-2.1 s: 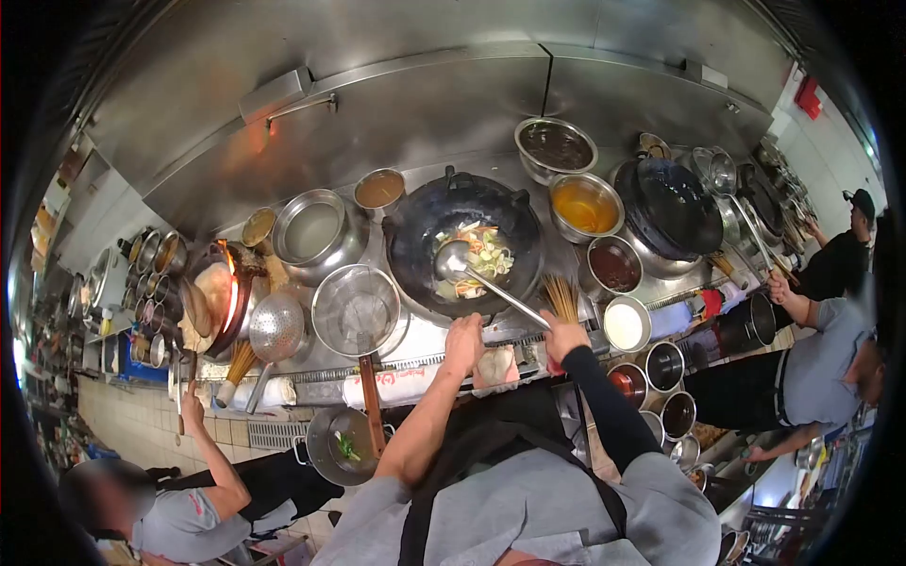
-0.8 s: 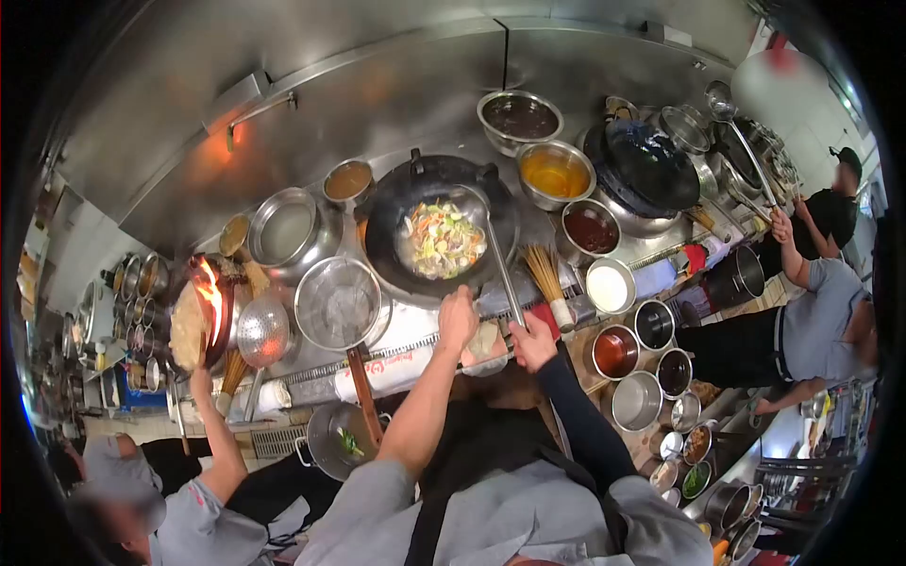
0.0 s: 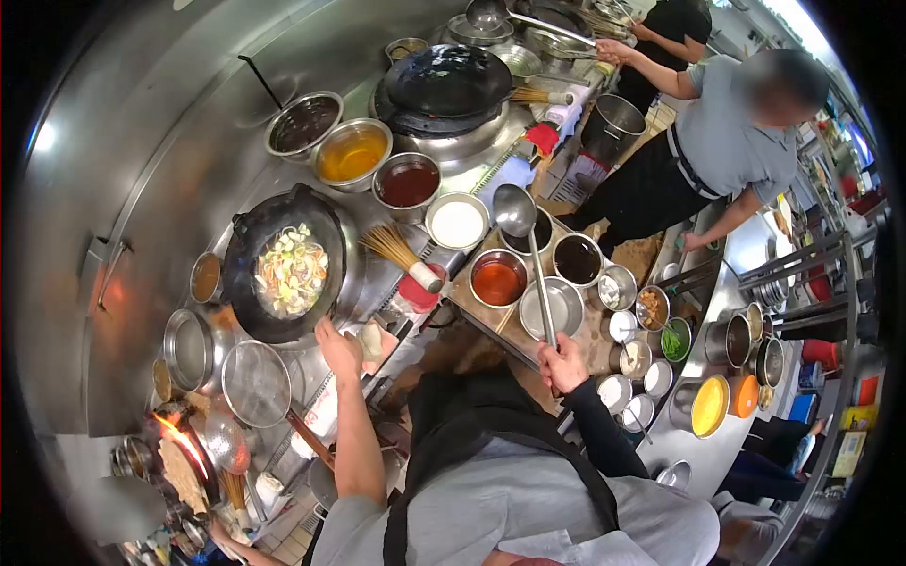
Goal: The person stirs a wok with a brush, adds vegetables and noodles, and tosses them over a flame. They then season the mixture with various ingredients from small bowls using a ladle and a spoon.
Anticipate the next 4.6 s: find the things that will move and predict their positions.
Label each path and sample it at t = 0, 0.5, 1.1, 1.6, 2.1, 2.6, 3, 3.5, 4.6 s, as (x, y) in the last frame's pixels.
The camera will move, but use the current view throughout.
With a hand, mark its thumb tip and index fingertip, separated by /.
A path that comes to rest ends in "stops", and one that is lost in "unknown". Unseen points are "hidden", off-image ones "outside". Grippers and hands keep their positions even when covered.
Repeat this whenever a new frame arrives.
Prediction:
long steel ladle with wooden grip: (529, 238) (556, 253) (558, 255) (546, 261) (537, 265) (470, 260) (296, 270) (373, 265) (604, 288)
left hand: (344, 332)/(329, 317) (355, 339)/(329, 317) (353, 342)/(329, 319) (347, 349)/(326, 322) (342, 350)/(324, 323) (341, 351)/(322, 325) (342, 349)/(318, 326) (346, 349)/(328, 323) (355, 341)/(331, 319)
right hand: (541, 347)/(542, 346) (569, 331)/(570, 334) (571, 342)/(567, 341) (548, 352)/(545, 349) (536, 354)/(532, 351) (503, 374)/(492, 366) (356, 346)/(355, 345) (431, 366)/(422, 361) (598, 386)/(595, 381)

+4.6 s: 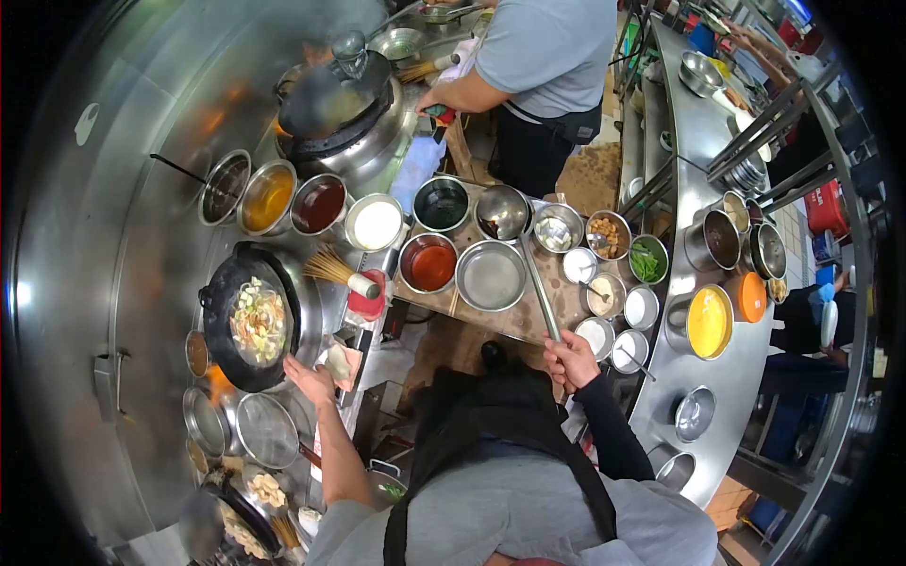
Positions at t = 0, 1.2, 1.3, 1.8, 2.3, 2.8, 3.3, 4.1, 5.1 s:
long steel ladle with wooden grip: (520, 238) (239, 334) (240, 346) (317, 325) (550, 367) (577, 379) (575, 379) (578, 367) (559, 363)
small metal seasoning spoon: (637, 364) (637, 364) (637, 364) (637, 364) (652, 356) (638, 357) (654, 322) (651, 324) (617, 311)
left hand: (315, 367)/(288, 354) (280, 364)/(283, 365) (274, 369)/(280, 365) (332, 420)/(335, 406) (478, 440)/(489, 438) (529, 452)/(532, 450) (535, 453)/(534, 454) (541, 439)/(538, 440) (529, 435)/(526, 438)
right hand: (548, 344)/(545, 339) (299, 382)/(299, 381) (292, 396)/(294, 397) (526, 379)/(528, 375) (655, 364)/(655, 362) (646, 368)/(644, 363) (661, 336)/(658, 331) (670, 339)/(664, 335) (635, 317)/(628, 315)

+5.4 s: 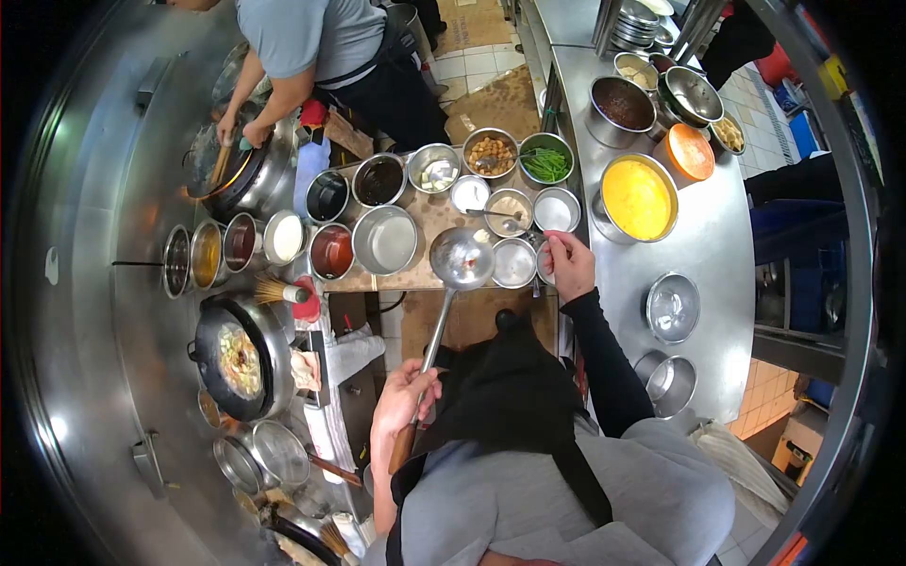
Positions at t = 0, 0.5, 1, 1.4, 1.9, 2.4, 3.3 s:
long steel ladle with wooden grip: (452, 289) (427, 301) (431, 309) (463, 305) (409, 301) (407, 295) (497, 327)
small metal seasoning spoon: (531, 235) (523, 271) (525, 275) (562, 256) (514, 269) (507, 272) hidden
left hand: (433, 370)/(435, 373) (415, 382)/(417, 382) (417, 389)/(419, 392) (426, 386)/(429, 383) (377, 380)/(378, 377) (367, 363)/(367, 362) (408, 363)/(412, 357)
right hand: (554, 240)/(546, 238) (539, 270)/(537, 270) (551, 270)/(544, 272) (578, 264)/(575, 263) (531, 275)/(529, 273) (526, 279)/(520, 276) (758, 513)/(772, 510)

